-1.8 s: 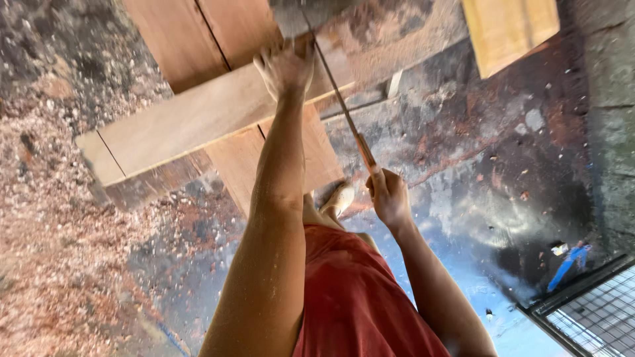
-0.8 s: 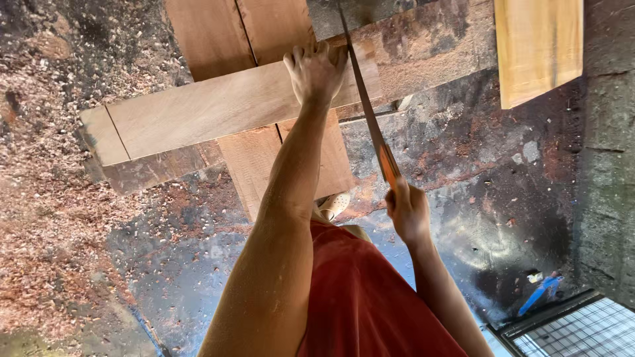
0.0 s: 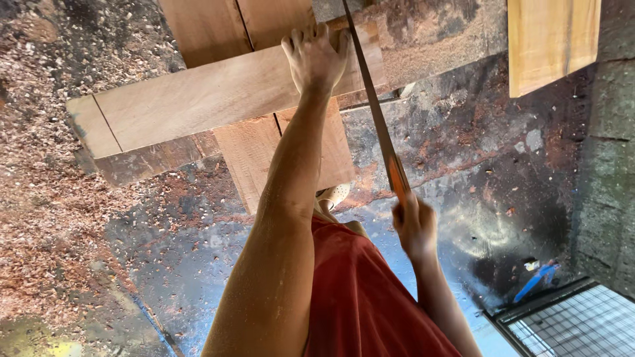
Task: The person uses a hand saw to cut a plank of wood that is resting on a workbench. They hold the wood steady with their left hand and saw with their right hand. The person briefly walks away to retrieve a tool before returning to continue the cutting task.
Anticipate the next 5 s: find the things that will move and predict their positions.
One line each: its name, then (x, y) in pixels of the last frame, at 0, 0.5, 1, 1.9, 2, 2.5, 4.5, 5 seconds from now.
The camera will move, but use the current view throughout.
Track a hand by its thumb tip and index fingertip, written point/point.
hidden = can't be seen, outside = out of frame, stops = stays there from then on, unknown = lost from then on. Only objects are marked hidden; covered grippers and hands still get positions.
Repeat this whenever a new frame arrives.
hand saw with orange and black handle: (378, 117) (372, 88) (366, 68) (380, 127) (368, 80) (374, 107) (365, 69) (362, 48)
left hand: (348, 32)/(323, 23) (348, 34)/(324, 29) (348, 37)/(326, 35) (346, 36)/(324, 36) (351, 38)/(325, 28) (348, 36)/(326, 29) (345, 36)/(321, 28) (347, 44)/(330, 54)
right hand: (402, 197)/(399, 211) (401, 152)/(391, 182) (386, 138)/(383, 162) (406, 208)/(400, 218) (388, 151)/(387, 149) (404, 186)/(393, 213) (380, 135)/(384, 128) (384, 109)/(378, 131)

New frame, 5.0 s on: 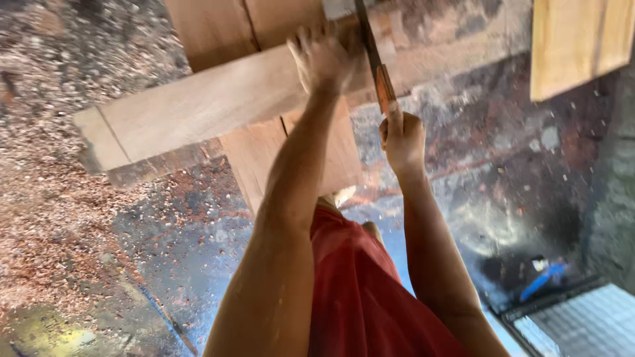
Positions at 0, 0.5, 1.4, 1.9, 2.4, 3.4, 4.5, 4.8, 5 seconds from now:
pale wooden plank with cut lines: (235, 93) (242, 97) (248, 96) (248, 101) (244, 98) (247, 102) (244, 99) (241, 84) (251, 109)
hand saw with orange and black handle: (372, 48) (376, 45) (398, 145) (398, 136) (394, 112) (387, 74) (387, 65) (395, 104) (395, 90)
left hand: (356, 42)/(338, 52) (365, 37)/(338, 24) (368, 40)/(344, 42) (368, 40)/(342, 34) (367, 36)/(342, 29) (369, 39)/(343, 33) (370, 41)/(343, 27) (381, 46)/(355, 40) (369, 37)/(343, 32)
right hand: (393, 112)/(386, 135) (402, 98)/(395, 135) (408, 239)/(421, 257) (409, 223)/(421, 239) (405, 199)/(417, 215) (398, 151)/(408, 169) (397, 141)/(404, 158) (396, 185)/(402, 201) (421, 164)/(412, 188)

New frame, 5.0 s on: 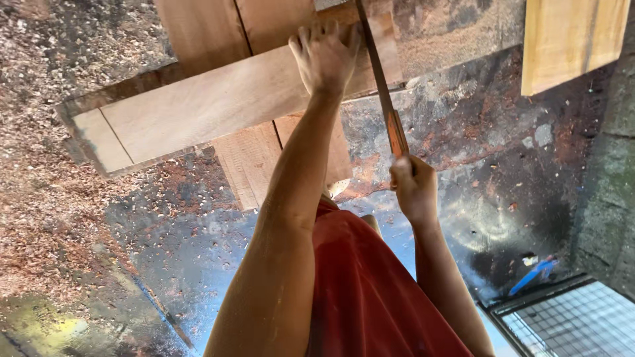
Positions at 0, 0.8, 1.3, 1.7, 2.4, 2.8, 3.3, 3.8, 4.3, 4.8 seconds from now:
hand saw with orange and black handle: (381, 81) (392, 128) (388, 108) (384, 70) (389, 114) (377, 54) (381, 71) (381, 77) (380, 90) (386, 111)
right hand: (406, 157)/(397, 181) (429, 212)/(413, 238) (419, 180)/(406, 207) (402, 142)/(399, 154) (417, 186)/(404, 212) (391, 132)/(393, 127) (401, 142)/(390, 171) (399, 151)/(398, 155) (399, 173)/(402, 178) (412, 191)/(401, 215)

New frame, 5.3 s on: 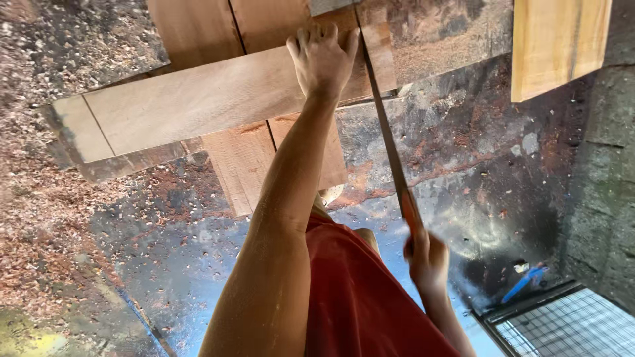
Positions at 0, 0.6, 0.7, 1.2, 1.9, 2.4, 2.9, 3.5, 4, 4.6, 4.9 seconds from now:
pale wooden plank with cut lines: (226, 94) (224, 90) (226, 93) (222, 92) (218, 91) (219, 85) (219, 93) (214, 98) (200, 92) (223, 72) (247, 57)
hand saw with orange and black handle: (387, 134) (384, 102) (376, 67) (372, 67) (375, 88) (379, 71) (373, 51) (367, 41) (372, 40) outside outside
left hand: (356, 30)/(332, 21) (357, 29)/(332, 29) (359, 29)/(333, 23) (356, 27)/(329, 20) (356, 28)/(332, 23) (362, 25)/(335, 22) (357, 27)/(332, 27) (354, 26)/(329, 24) (347, 36)/(337, 38) stops
right hand: (418, 218)/(408, 233) (412, 184)/(403, 201) (398, 148)/(396, 155) (400, 157)/(395, 173) (405, 160)/(397, 186) (401, 157)/(400, 159) (399, 134)/(392, 154) (401, 102)/(393, 138) (397, 116)/(398, 138) outside outside

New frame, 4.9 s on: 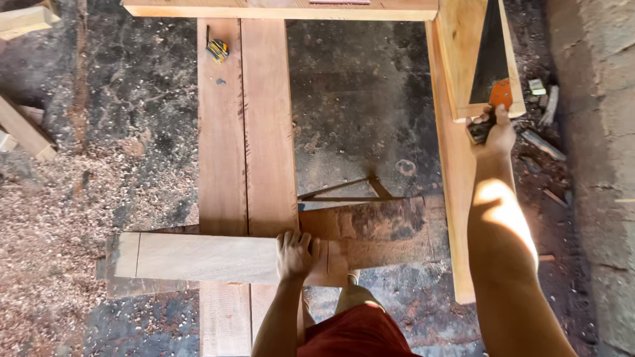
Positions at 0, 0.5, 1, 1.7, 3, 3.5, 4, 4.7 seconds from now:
pale wooden plank with cut lines: (232, 258) (240, 251) (225, 267) (188, 319) hidden hidden hidden hidden
hand saw with orange and black handle: (490, 67) (479, 37) (479, 37) hidden hidden hidden hidden hidden
left hand: (317, 240)/(307, 242) (315, 238)/(308, 241) (316, 241)/(307, 236) outside outside outside outside outside
right hand: (503, 107)/(491, 111) (506, 79)/(503, 83) (376, 248)/(375, 239) outside/(177, 350) outside outside/(2, 35) outside outside

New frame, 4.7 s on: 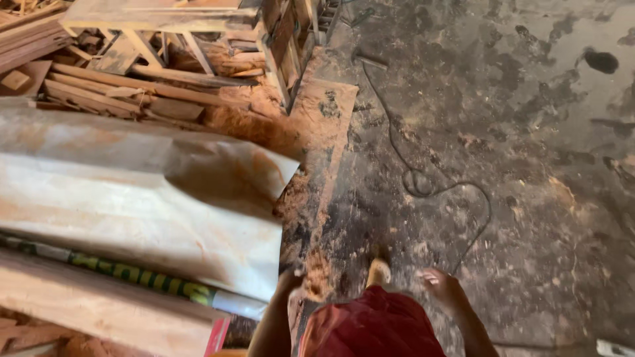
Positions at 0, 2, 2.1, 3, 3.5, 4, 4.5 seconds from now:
second hand saw with orange and black handle: hidden hidden outside outside outside outside (396, 143)
right hand: (420, 281)/(424, 274) outside outside outside outside outside (369, 113)/(367, 113)

